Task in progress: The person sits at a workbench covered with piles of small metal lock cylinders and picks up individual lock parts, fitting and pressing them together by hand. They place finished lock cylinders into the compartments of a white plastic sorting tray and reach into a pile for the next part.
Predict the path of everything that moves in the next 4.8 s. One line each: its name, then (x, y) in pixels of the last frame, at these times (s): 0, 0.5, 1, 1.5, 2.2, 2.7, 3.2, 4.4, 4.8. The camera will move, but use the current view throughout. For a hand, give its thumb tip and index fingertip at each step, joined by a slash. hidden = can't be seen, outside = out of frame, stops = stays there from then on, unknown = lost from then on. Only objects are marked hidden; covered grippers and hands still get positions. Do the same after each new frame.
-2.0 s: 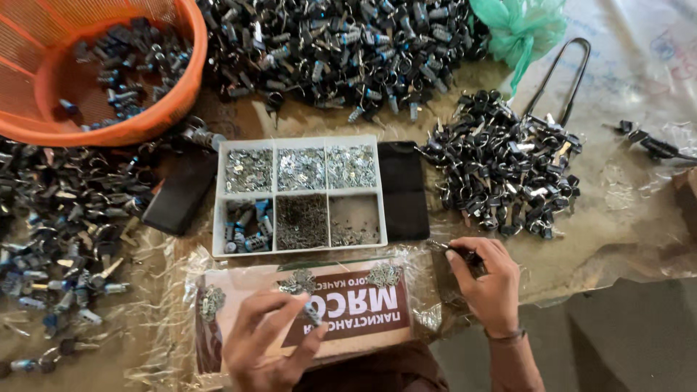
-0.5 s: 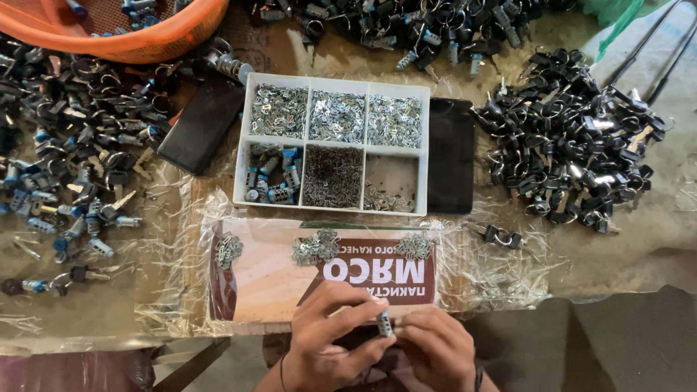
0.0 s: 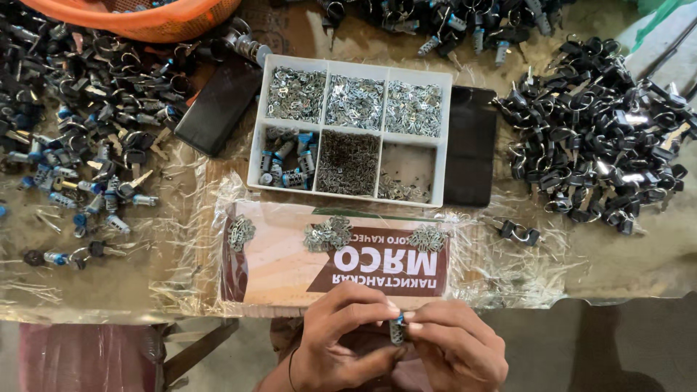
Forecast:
slotted metal lock cylinder with blue end: (397, 329) (403, 327) (404, 326) (389, 314) (394, 318) (392, 320) (394, 326) (397, 325) (387, 328)
left hand: (394, 349)/(391, 310) (397, 345)/(399, 310) (401, 341)/(400, 308) (389, 332)/(383, 298) (395, 333)/(390, 300) (391, 335)/(387, 301) (393, 345)/(389, 306) (387, 340)/(387, 311) (376, 350)/(371, 316)
right hand: (406, 327)/(414, 321) (409, 321)/(418, 317) (408, 312)/(403, 300) (398, 313)/(416, 275) (419, 269)/(428, 263) (419, 314)/(425, 291) (398, 347)/(404, 337) (410, 320)/(411, 300) (398, 320)/(398, 304)

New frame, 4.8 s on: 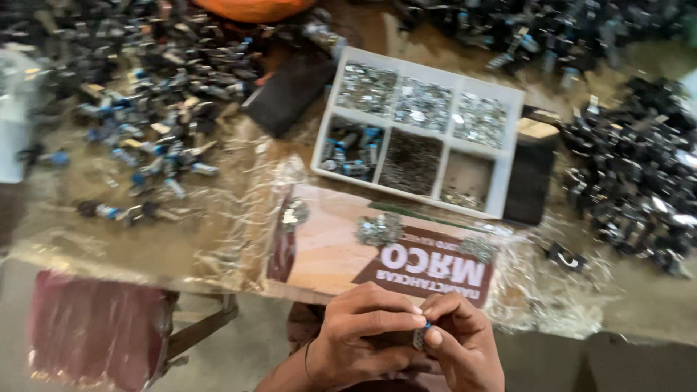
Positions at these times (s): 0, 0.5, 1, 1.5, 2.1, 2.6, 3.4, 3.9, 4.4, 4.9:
slotted metal lock cylinder with blue end: (420, 334) (273, 296) (339, 309) (390, 320) (400, 322) (403, 330) (406, 323) (405, 324) (410, 330) (418, 334)
left hand: (411, 353)/(415, 318) (285, 310)/(259, 279) (343, 325)/(331, 290) (387, 338)/(382, 299) (396, 337)/(395, 305) (400, 349)/(401, 312) (405, 340)/(406, 305) (404, 340)/(405, 306) (408, 347)/(410, 310) (414, 353)/(416, 314)
right hand: (428, 328)/(428, 313) (308, 264)/(321, 219) (375, 330)/(382, 321) (409, 333)/(423, 330) (401, 347)/(411, 322) (452, 308)/(460, 298) (429, 330)/(468, 289) (426, 325)/(482, 272) (444, 343)/(454, 339) (422, 342)/(438, 342)

